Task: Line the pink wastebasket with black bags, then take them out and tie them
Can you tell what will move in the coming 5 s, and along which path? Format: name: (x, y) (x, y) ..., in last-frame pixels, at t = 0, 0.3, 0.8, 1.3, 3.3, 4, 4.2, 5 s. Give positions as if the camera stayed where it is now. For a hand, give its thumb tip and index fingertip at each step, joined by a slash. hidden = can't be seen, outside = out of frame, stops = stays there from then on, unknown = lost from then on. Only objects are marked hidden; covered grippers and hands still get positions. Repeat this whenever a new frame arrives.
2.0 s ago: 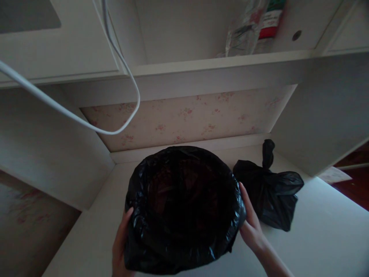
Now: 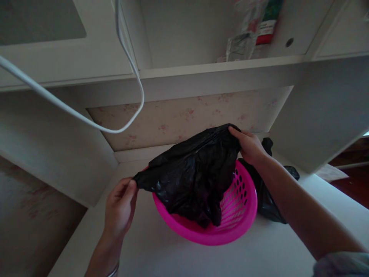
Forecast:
pink plastic wastebasket: (208, 206) (208, 206) (208, 206) (196, 199) (213, 185) (208, 186) (205, 186) (205, 186)
empty black trash bag: (193, 173) (183, 155) (165, 171) hidden (121, 218) (123, 199) (124, 195) (121, 190)
left hand: (135, 181)/(137, 182) (116, 151)/(126, 147) (119, 166)/(118, 161) unknown
right hand: (226, 127)/(226, 132) (238, 118)/(233, 105) (232, 169)/(231, 155) (231, 220)/(226, 215) (251, 187)/(244, 192) (248, 215)/(248, 195) (256, 215)/(262, 199) (248, 168)/(254, 162)

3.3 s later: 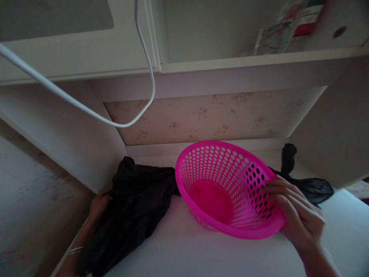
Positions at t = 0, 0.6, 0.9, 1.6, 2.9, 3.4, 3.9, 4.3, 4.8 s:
pink plastic wastebasket: (228, 190) (222, 190) (218, 190) stops
empty black trash bag: (131, 212) (136, 194) (136, 189) (137, 186) stops
black bag filled with trash: (295, 187) (295, 187) (295, 187) (297, 205) hidden (230, 156) (219, 189) (228, 196) (227, 189)
left hand: (111, 185)/(111, 187) (149, 217)/(144, 203) (143, 213)/(148, 203) (174, 226)/(173, 216) (174, 226)/(175, 216) (174, 226)/(175, 217) (164, 208)/(170, 203) (212, 184)/(215, 174) (202, 175)/(202, 180)
right hand: (274, 198)/(265, 202) (269, 229)/(273, 207) (279, 229)/(288, 213) (265, 175)/(273, 170) unknown

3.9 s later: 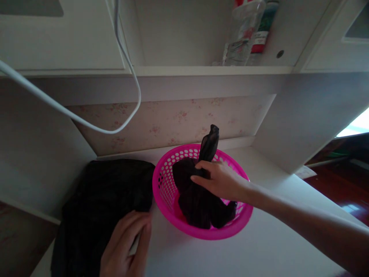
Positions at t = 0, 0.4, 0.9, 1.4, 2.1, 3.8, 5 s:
black bag filled with trash: (201, 196) (208, 202) (206, 194) (204, 195) (209, 202) (220, 186) (213, 210)
left hand: (145, 227)/(152, 219) (195, 190)/(197, 178) (184, 181)/(185, 186) (172, 179)/(175, 188) (201, 187)/(198, 181) (175, 218)/(179, 190) outside
right hand: (192, 176)/(195, 175) (208, 192)/(195, 174) (209, 179)/(210, 169) (215, 175)/(209, 182) (205, 181)/(200, 187) (258, 167)/(253, 151) unknown

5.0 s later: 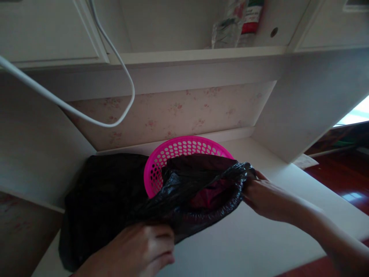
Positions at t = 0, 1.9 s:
black bag filled with trash: (196, 196) (192, 186)
left hand: (171, 262)/(168, 268) (152, 170)/(151, 174)

